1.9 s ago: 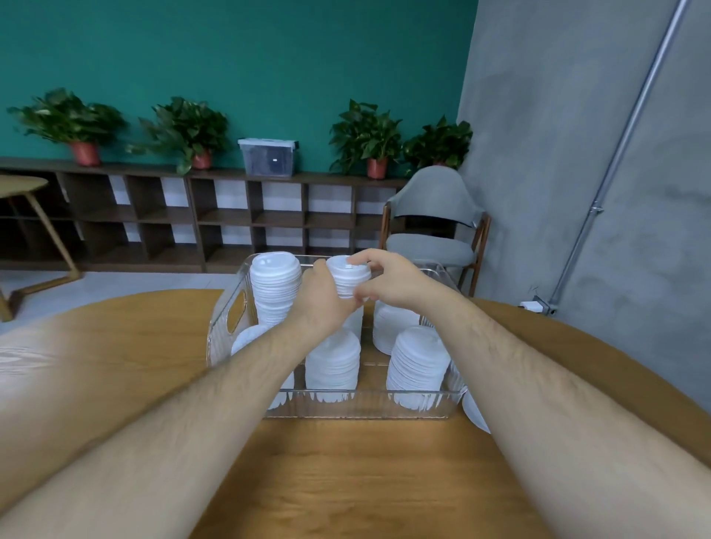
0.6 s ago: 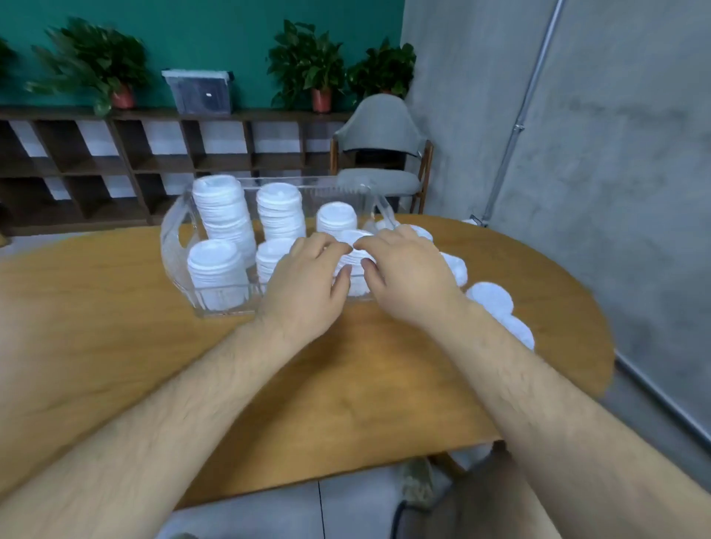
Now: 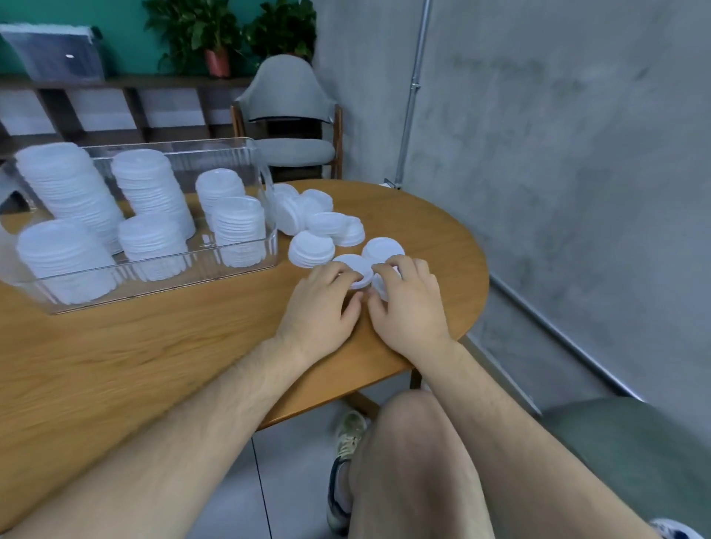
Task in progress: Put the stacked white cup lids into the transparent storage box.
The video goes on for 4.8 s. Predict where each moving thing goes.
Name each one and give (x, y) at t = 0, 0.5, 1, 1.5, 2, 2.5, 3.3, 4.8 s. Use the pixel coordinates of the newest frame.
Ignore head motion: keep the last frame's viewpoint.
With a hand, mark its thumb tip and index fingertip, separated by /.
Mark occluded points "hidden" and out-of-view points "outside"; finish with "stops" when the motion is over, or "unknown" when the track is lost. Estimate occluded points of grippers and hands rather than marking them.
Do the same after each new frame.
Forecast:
stack of white cup lids: (381, 283) (391, 281) (300, 294) (281, 306) (287, 312) (293, 317) stops
few nested white cup lids: (353, 270) (353, 270) (353, 270) (353, 270) (351, 270) (351, 273) (292, 295) hidden
left hand: (355, 296)/(355, 282) (365, 286)/(371, 269) (302, 296)/(301, 272) (274, 317)/(276, 293) (332, 277)/(330, 247) (346, 277)/(343, 255) (284, 305)/(280, 266) (378, 257)/(375, 238)
right hand: (375, 294)/(380, 276) (377, 287)/(399, 264) (299, 313)/(307, 280) (290, 318)/(286, 296) (355, 280)/(366, 256) (352, 283)/(362, 265) (296, 304)/(299, 275) (392, 262)/(405, 240)

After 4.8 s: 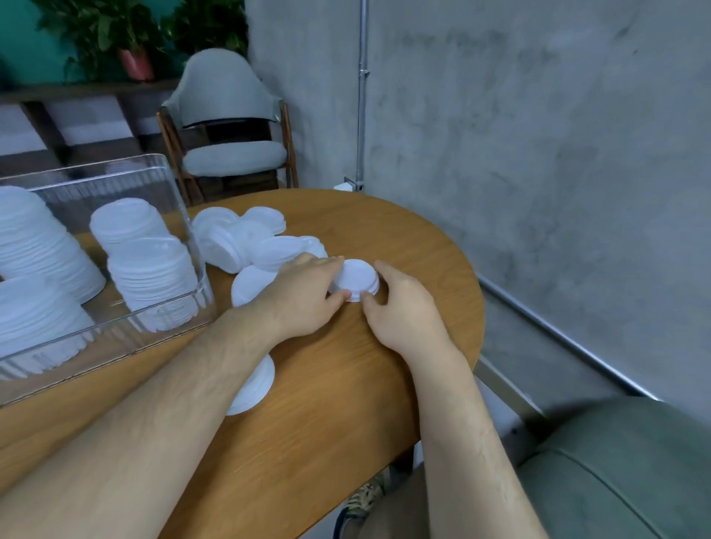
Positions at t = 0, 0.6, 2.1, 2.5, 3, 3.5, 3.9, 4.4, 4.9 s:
transparent storage box: (89, 272) (89, 272) (89, 272) outside outside stops
stack of white cup lids: (251, 385) (251, 385) (203, 394) (173, 406) (156, 436) stops
white cup lid: (354, 279) (337, 286) (224, 366) (221, 367) hidden hidden hidden hidden hidden
few nested white cup lids: (253, 283) (253, 283) (253, 283) (253, 283) (253, 283) (255, 292) (248, 300) (243, 292) (234, 332)
left hand: (346, 289)/(341, 263) (338, 296)/(329, 262) (224, 397)/(225, 339) (221, 400)/(224, 341) (236, 321)/(231, 296) (251, 312)/(237, 288) (232, 318)/(226, 291) (231, 310)/(222, 276) (223, 362)/(221, 305)
right hand: (365, 293)/(377, 262) (346, 301)/(352, 289) (213, 309)/(212, 262) (212, 319)/(166, 288) (278, 289)/(275, 262) (263, 312)/(266, 298) (258, 312)/(266, 287) (255, 298)/(262, 276) (241, 358)/(240, 301)

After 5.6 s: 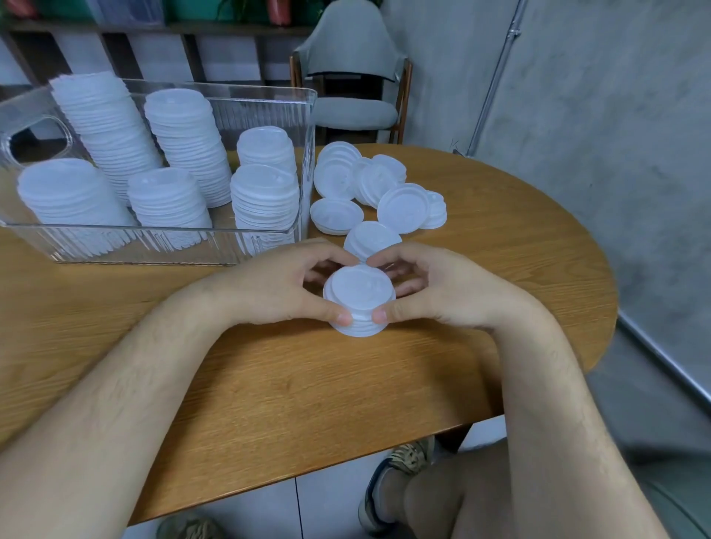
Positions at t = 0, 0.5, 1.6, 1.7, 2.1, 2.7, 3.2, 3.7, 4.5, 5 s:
few nested white cup lids: (372, 239) (378, 237) (379, 253) (377, 269) (370, 289) (377, 295) (377, 295) (377, 295) hidden hidden
few nested white cup lids: hidden hidden hidden (374, 240) (374, 240) (374, 240) (378, 244) (380, 229) (378, 286) (378, 294)
left hand: (350, 322)/(366, 268) (376, 256)/(363, 224) (371, 276)/(375, 234) (369, 290)/(374, 246) (362, 313)/(374, 270) (370, 271)/(370, 242) (365, 253)/(372, 243) (357, 245)/(362, 218) (369, 309)/(379, 258) (370, 322)/(382, 271)
right hand: (377, 318)/(367, 267) (397, 250)/(407, 225) (389, 278)/(387, 242) (392, 293)/(386, 260) (387, 315)/(379, 287) (407, 254)/(398, 251) (388, 266)/(387, 241) (390, 250)/(394, 224) (398, 308)/(387, 276) (398, 316)/(385, 284)

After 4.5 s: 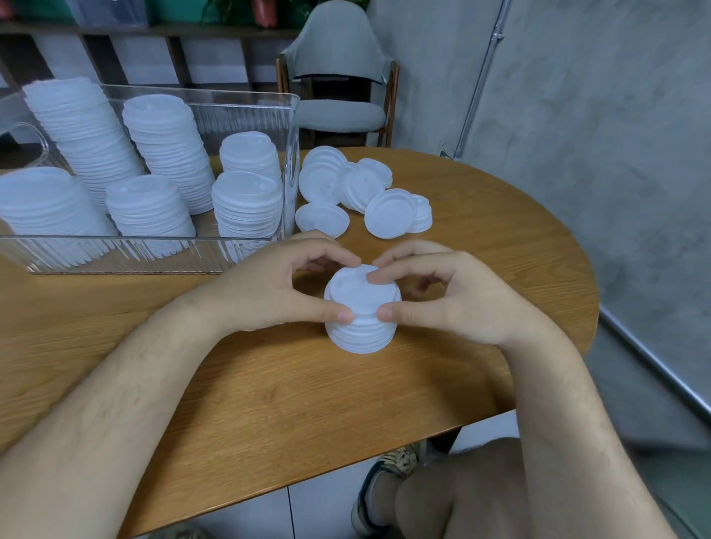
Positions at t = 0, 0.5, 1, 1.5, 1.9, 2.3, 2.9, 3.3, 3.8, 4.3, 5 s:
few nested white cup lids: (362, 293) (363, 301) (383, 304) (383, 304) (383, 304) (383, 304) hidden hidden hidden hidden hidden
white cup lid: (390, 213) (390, 213) (394, 211) (392, 211) (385, 221) (385, 220) (395, 266) (386, 297) (384, 302) (399, 301) (399, 301)
left hand: (352, 317)/(363, 265) (355, 329)/(367, 277) (388, 233)/(382, 217) (382, 222)/(373, 204) (351, 225)/(364, 199) (353, 228)/(359, 205) (384, 288)/(381, 246) (379, 326)/(393, 266) (382, 330)/(398, 275) (379, 245)/(390, 238) (395, 232)/(395, 211)
right hand: (382, 314)/(371, 283) (383, 323)/(370, 290) (412, 224)/(417, 201) (404, 231)/(412, 199) (419, 231)/(411, 200) (424, 236)/(417, 207) (414, 282)/(427, 249) (403, 311)/(411, 279) (405, 318)/(403, 286) (452, 242)/(444, 229) (404, 218)/(415, 197)

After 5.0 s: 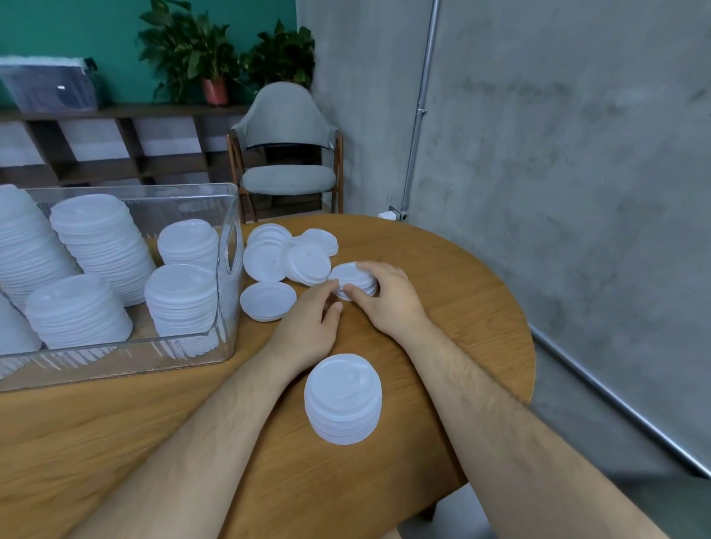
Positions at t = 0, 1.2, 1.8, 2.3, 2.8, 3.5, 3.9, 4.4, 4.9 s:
few nested white cup lids: (352, 279) (343, 362) (342, 374) (344, 371) (344, 371) hidden hidden hidden hidden
white cup lid: hidden (345, 297) (345, 297) (353, 284) (359, 282) (341, 355) (343, 366) (336, 370) (336, 370)
left hand: (339, 303)/(338, 281) (334, 381)/(337, 336) (333, 393)/(342, 350) (339, 300)/(340, 286) (341, 296)/(338, 275) (324, 381)/(317, 331) (328, 390)/(320, 341) (286, 355)/(275, 317) (282, 326)/(261, 298)
right hand: (347, 287)/(358, 265) (353, 382)/(357, 340) (358, 377)/(348, 345) (367, 301)/(372, 276) (363, 297)/(377, 273) (349, 384)/(359, 341) (353, 394)/(359, 358) (387, 332)/(381, 319) (310, 305)/(296, 289)

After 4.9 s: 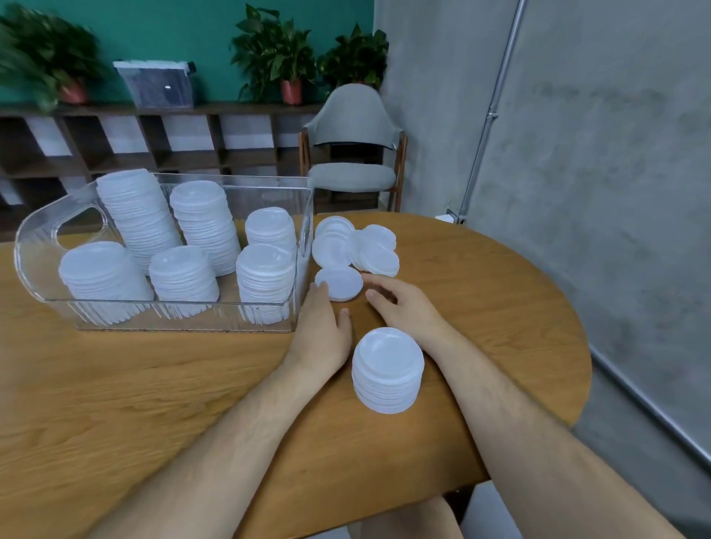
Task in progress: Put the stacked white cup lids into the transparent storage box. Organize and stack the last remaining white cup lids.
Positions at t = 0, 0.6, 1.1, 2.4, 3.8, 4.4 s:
stack of white cup lids: (388, 370) (388, 370) (388, 370) (387, 373) (45, 215) (64, 233)
white cup lid: (339, 282) (363, 286) (372, 290) (389, 352) hidden hidden
left hand: (343, 308)/(326, 281) (343, 304)/(342, 274) (363, 308)/(355, 269) (377, 373)/(382, 330) (97, 254)/(66, 202) (106, 258)/(59, 218)
right hand: (369, 292)/(358, 277) (383, 304)/(385, 283) (398, 281)/(391, 269) (394, 376)/(399, 332) (50, 203)/(55, 184) (75, 224)/(73, 213)

